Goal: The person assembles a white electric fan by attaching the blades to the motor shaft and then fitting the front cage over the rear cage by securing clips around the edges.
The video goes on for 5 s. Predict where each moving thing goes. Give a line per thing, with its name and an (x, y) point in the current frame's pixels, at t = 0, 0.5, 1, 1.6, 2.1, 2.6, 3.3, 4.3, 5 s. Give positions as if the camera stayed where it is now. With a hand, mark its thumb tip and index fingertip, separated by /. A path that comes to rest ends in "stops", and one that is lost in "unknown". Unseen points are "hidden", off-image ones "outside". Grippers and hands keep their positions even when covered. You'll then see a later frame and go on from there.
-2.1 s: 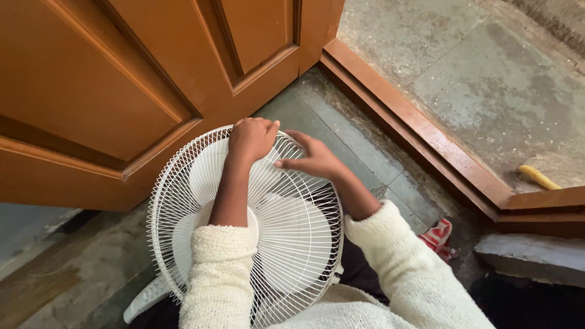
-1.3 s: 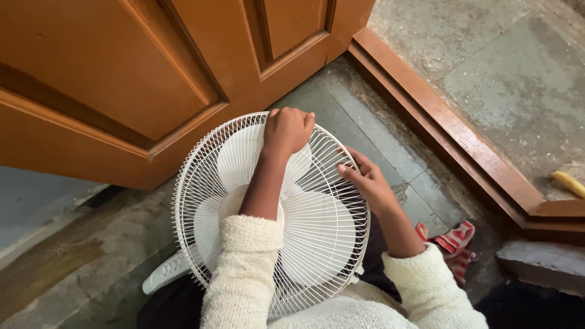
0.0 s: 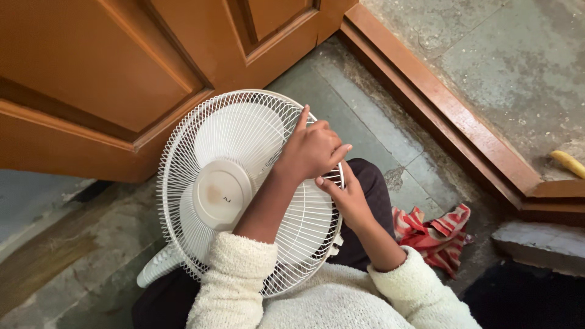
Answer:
white electric fan with wire cage: (249, 194) (251, 189) (255, 191) (259, 200) (263, 200) (260, 197) (253, 199) (234, 197) (236, 197)
left hand: (348, 147)/(334, 151) (281, 213)/(275, 186) (259, 292)/(243, 281) (272, 290)/(290, 277) (274, 287)/(290, 276) (270, 288)/(286, 281) (224, 306)/(217, 294) (246, 242)/(239, 229) (199, 254)/(199, 245)
right hand: (319, 181)/(324, 158) (325, 226)/(333, 184) (326, 216)/(332, 185) (323, 260)/(337, 212) (314, 273)/(314, 251) (313, 274)/(315, 244) (357, 228)/(357, 196) (304, 210)/(303, 192) (304, 210)/(302, 195)

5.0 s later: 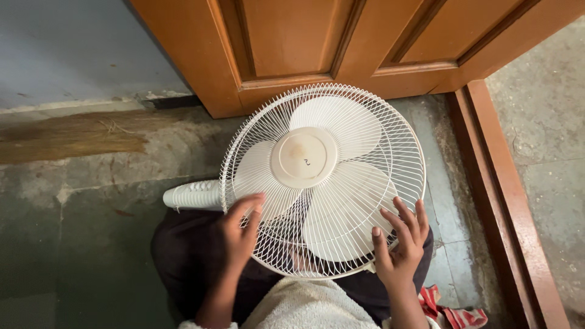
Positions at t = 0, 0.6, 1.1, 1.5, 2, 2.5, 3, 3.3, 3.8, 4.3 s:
left hand: (258, 208)/(261, 201) (263, 210)/(262, 202) (319, 315)/(329, 313) (325, 311)/(309, 312) (323, 304)/(317, 310) (310, 219)/(308, 212) (249, 243)/(252, 233) (246, 243)/(256, 239) (248, 249)/(255, 242) (248, 249)/(258, 248)
right hand: (376, 226)/(383, 213) (375, 229)/(383, 215) (379, 232)/(388, 217) (377, 231)/(386, 216) (378, 230)/(387, 215) (378, 229)/(411, 207) (382, 260)/(401, 224) (374, 268)/(391, 252) (366, 281)/(397, 264) (368, 280)/(393, 271)

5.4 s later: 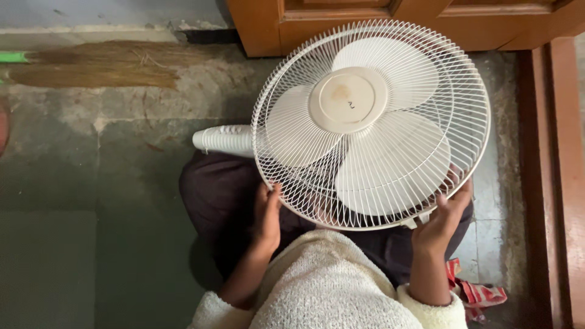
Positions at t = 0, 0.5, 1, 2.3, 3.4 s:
white electric fan with wire cage: (367, 124) (347, 124) (352, 132) (349, 149) outside
left hand: (278, 186)/(280, 183) (246, 141)/(251, 135) (247, 116)/(254, 113) (283, 65)/(277, 82) (457, 21)/(473, 15)
right hand: (438, 199)/(461, 168) (447, 142)/(458, 122) (447, 157)/(466, 128) (426, 181)/(447, 164) outside

